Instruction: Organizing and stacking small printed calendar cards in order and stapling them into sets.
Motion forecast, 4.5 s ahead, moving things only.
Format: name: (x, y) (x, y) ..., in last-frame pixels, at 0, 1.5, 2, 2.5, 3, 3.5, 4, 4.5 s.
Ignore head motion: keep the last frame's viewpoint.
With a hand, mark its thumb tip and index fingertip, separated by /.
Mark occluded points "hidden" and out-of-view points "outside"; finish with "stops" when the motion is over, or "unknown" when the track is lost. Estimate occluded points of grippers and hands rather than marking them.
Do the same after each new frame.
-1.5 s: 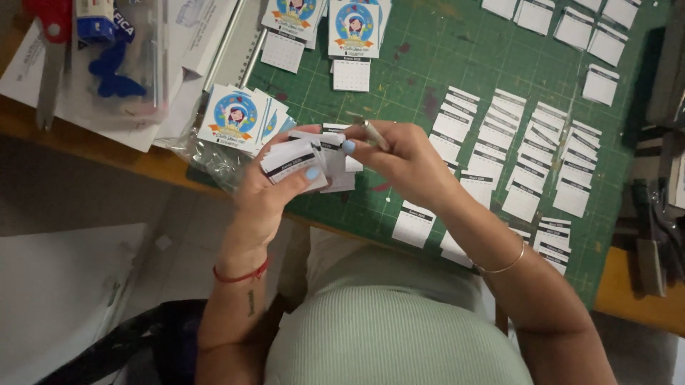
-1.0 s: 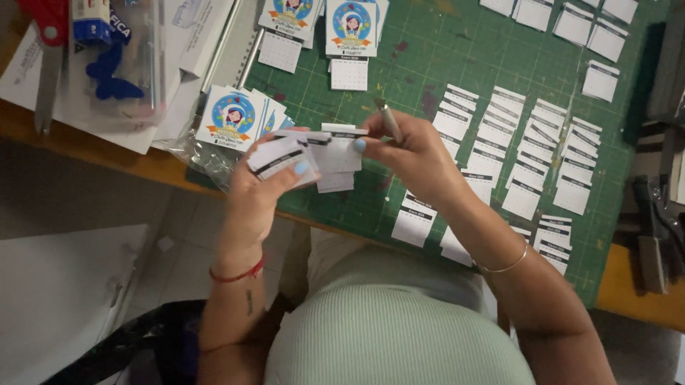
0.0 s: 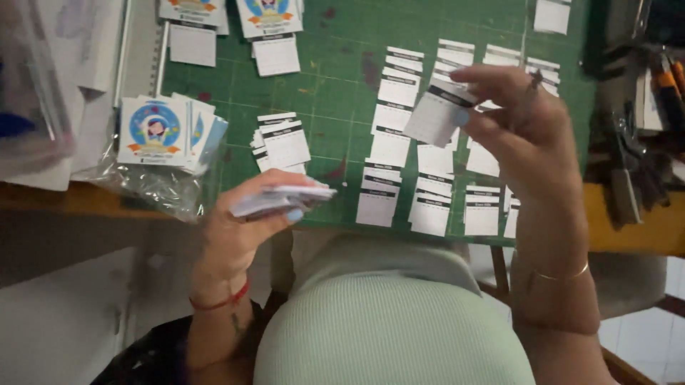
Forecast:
stack of small calendar cards: (280, 199) (377, 253) (375, 242) (376, 242) (376, 243) (375, 244) (378, 232) (371, 176)
slim craft knife: (528, 98) (441, 135) (434, 133) (406, 142) (405, 137) (417, 148) (437, 148) (469, 183)
small white calendar card: (437, 113) (405, 136) (398, 139) (390, 150) (386, 155) stops
left hand: (302, 217)/(307, 187) (382, 256)/(400, 252) (381, 255)/(397, 246) (382, 255)/(397, 245) (380, 254)/(396, 246) (380, 255)/(397, 247) (385, 245)/(404, 240) (388, 191)/(387, 164)
right hand: (467, 119)/(457, 87) (434, 137)/(428, 120) (435, 143)/(420, 124) (420, 149)/(402, 133) (409, 150)/(411, 127) (440, 159)/(440, 154) (440, 160)/(446, 140) (452, 185)/(431, 193)

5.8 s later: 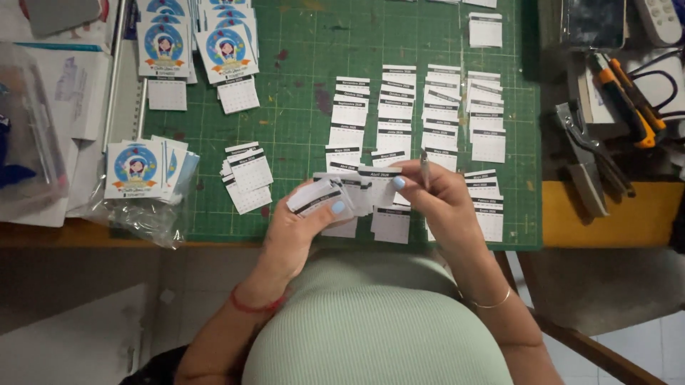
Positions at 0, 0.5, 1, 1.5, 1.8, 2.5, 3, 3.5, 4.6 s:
stack of small calendar cards: (324, 198) (373, 274) (389, 274) (395, 268) (395, 264) (393, 257) (392, 259) (393, 260) (383, 226)
slim craft knife: (425, 171) (536, 156) (458, 142) (432, 147) (433, 148) (423, 152) (403, 155) (408, 148) (470, 198)
small white calendar card: (379, 187) (472, 159) (426, 153) (408, 159) (408, 160) (403, 165) (394, 171) stops
left hand: (339, 209)/(332, 182) (376, 283)/(397, 268) (382, 269)/(412, 266) (394, 263)/(414, 263) (392, 259)/(415, 261) (395, 257)/(413, 256) (392, 263)/(408, 257) (392, 265)/(408, 260) (390, 245)/(407, 222)
right hand: (395, 181)/(385, 175) (499, 162)/(499, 155) (454, 145)/(451, 140) (437, 153)/(430, 144) (437, 157)/(432, 145) (436, 162)/(426, 148) (424, 162)/(407, 149) (412, 156)/(407, 137) (458, 204)/(454, 181)

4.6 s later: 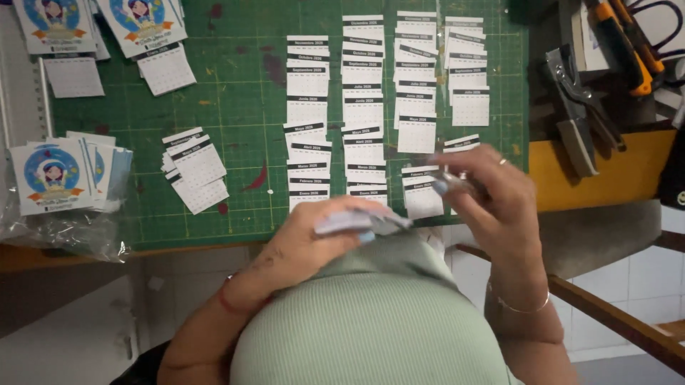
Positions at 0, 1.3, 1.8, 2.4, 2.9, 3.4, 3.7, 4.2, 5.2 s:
stack of small calendar cards: (359, 222) (380, 216) (376, 218) (421, 261) (435, 266) (433, 264) (431, 265) (426, 268) (412, 271)
slim craft knife: (454, 180) (469, 215) (468, 201) (531, 192) (486, 121) (455, 121) (446, 129) (428, 134) (440, 218)
small white calendar card: hidden (428, 213) (436, 208) (479, 195) (456, 150) (435, 145) (429, 150) (422, 155) (420, 155)
left hand: (368, 242)/(384, 215) (393, 236)/(390, 206) (382, 234)/(383, 209) (420, 265)/(442, 253) (426, 266)/(450, 260) (416, 265)/(443, 257) (418, 265)/(441, 261) (415, 267)/(436, 263) (401, 268)/(424, 263)
right hand: (440, 187)/(435, 161) (435, 218)/(442, 230) (447, 209)/(451, 223) (513, 194)/(511, 181) (480, 134)/(472, 127) (464, 133)/(452, 122) (459, 140)/(446, 129) (442, 142)/(430, 130) (471, 237)/(453, 218)

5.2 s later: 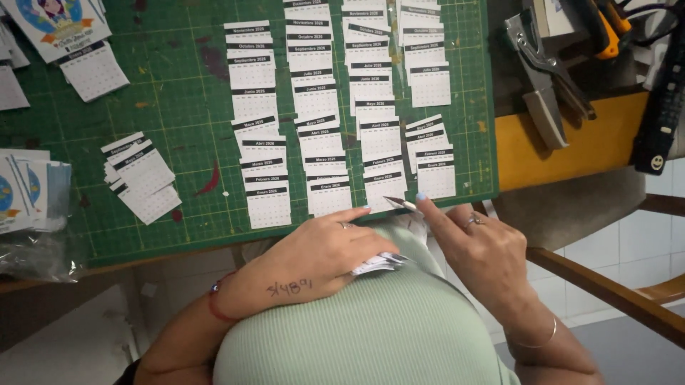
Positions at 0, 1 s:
stack of small calendar cards: (379, 263) (375, 227)
slim craft knife: (407, 205) (436, 228)
left hand: (367, 261)/(391, 253) (387, 246)/(398, 220)
right hand: (440, 222)/(420, 204) (427, 234)/(425, 239)

